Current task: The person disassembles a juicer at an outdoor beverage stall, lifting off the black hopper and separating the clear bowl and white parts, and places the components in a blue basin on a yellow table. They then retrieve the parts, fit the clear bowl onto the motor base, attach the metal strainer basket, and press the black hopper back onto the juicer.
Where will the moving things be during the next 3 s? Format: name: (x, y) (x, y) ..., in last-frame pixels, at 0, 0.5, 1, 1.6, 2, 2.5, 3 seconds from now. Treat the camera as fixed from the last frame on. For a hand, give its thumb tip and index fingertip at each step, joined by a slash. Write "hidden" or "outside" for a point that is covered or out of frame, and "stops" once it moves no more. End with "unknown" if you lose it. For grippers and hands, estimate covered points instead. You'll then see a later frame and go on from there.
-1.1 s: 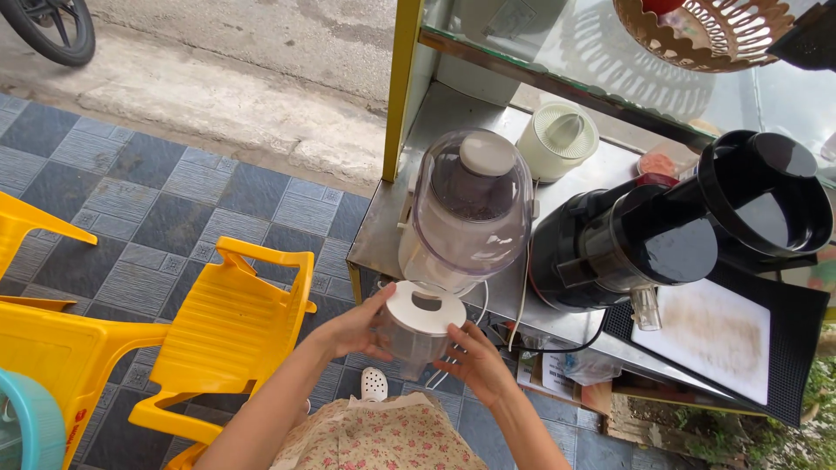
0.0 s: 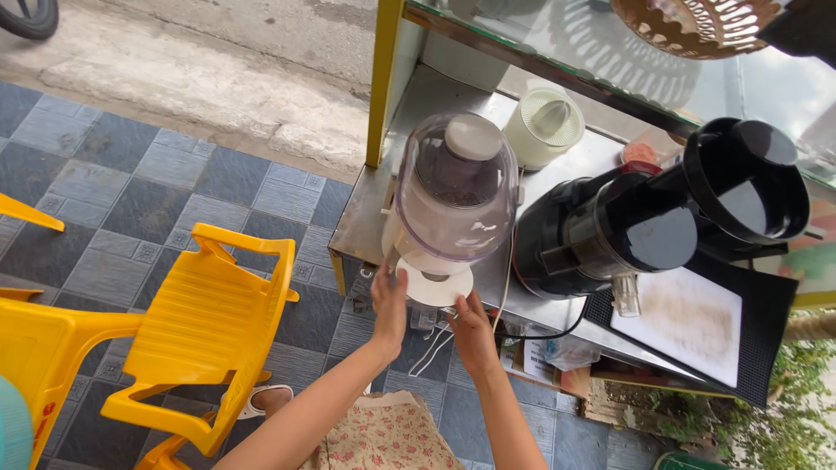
clear juice jug with white lid: (432, 290) (431, 295) (430, 277) (428, 266) (431, 267) stops
left hand: (409, 278)/(392, 262) (397, 290)/(390, 281) (391, 255)/(388, 255) (391, 253)/(419, 250) (402, 263)/(434, 262) (400, 263)/(432, 261) (398, 261)/(416, 264)
right hand: (462, 300)/(461, 280) (466, 300)/(458, 284) (475, 278)/(464, 265) (445, 288)/(450, 276) (446, 289)/(446, 277) (449, 290)/(452, 278) (453, 300)/(463, 298)

